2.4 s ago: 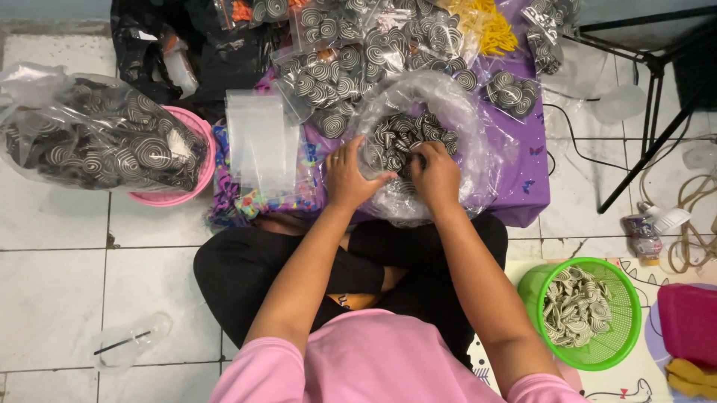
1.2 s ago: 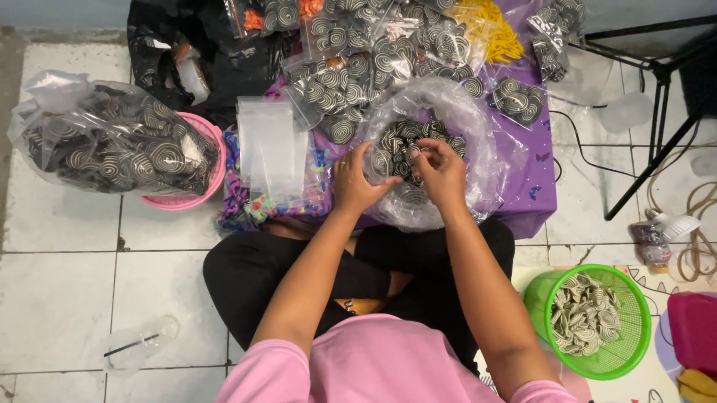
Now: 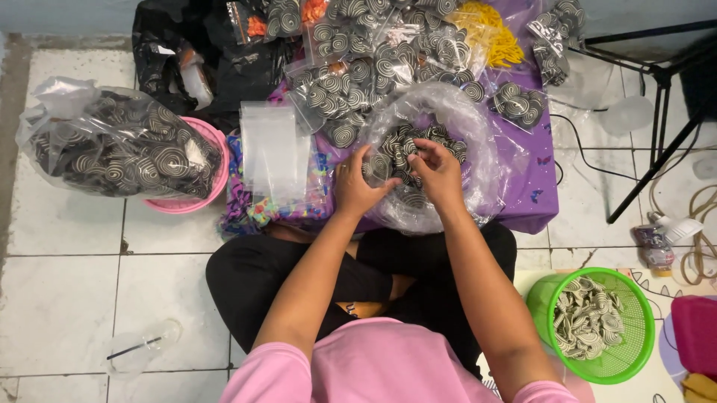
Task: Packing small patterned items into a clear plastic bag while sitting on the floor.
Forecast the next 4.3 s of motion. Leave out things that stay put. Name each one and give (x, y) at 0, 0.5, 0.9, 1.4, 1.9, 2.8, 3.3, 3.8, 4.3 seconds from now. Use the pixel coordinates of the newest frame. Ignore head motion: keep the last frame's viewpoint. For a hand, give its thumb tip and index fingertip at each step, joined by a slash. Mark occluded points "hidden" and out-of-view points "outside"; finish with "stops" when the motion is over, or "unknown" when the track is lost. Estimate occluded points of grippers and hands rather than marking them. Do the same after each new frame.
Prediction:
small clear zip bag of spiral-patterned pieces: (378, 167) (377, 169) (377, 170) (378, 169) (378, 168) (398, 168) (398, 171) (379, 175) (378, 190)
left hand: (402, 184)/(370, 146) (394, 184)/(370, 147) (400, 185)/(369, 146) (402, 186)/(369, 146) (402, 185)/(368, 146) (427, 184)/(389, 140) (409, 194)/(392, 144) (359, 182)/(359, 182) (379, 199)/(378, 192)
right hand: (411, 159)/(416, 142) (386, 170)/(387, 155) (413, 163)/(411, 148) (400, 188)/(402, 164) (412, 159)/(418, 150) (413, 143)/(420, 138) (390, 183)/(399, 179) (407, 170)/(410, 169) (393, 199)/(381, 184)

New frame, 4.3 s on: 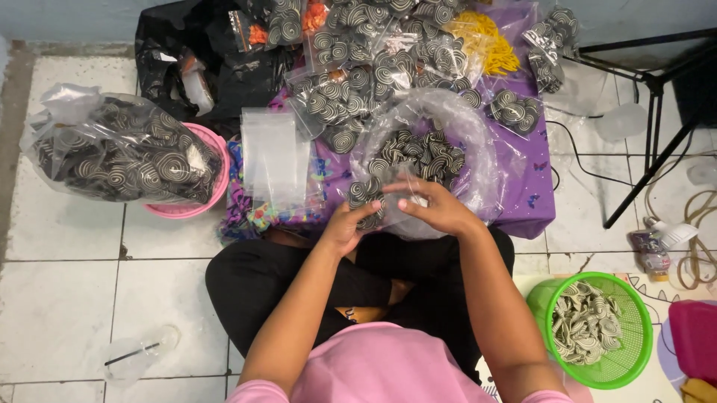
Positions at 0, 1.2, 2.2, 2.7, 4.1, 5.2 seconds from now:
small clear zip bag of spiral-patterned pieces: (379, 195) (370, 175) stops
left hand: (380, 204)/(378, 197) (365, 182)/(365, 172) (368, 183)/(368, 175) stops
right hand: (394, 203)/(381, 188) (413, 171)/(422, 173) (427, 155)/(420, 164) (408, 160)/(400, 166) (405, 196)/(410, 169) (408, 164)/(407, 163)

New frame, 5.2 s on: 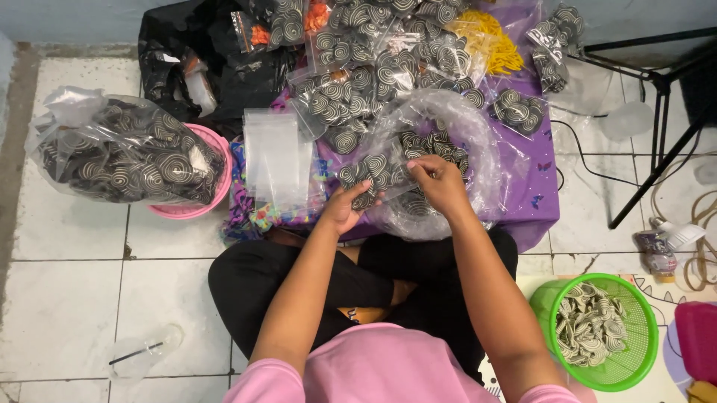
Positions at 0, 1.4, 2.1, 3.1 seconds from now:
small clear zip bag of spiral-patterned pieces: (375, 176) (376, 175) (377, 180) (384, 188)
left hand: (370, 185)/(370, 177) (370, 182)/(368, 174) (374, 184)/(374, 178) (379, 194)/(379, 189)
right hand: (409, 164)/(408, 162) (409, 181)/(408, 183) (407, 180)/(410, 194) (411, 172)/(409, 183)

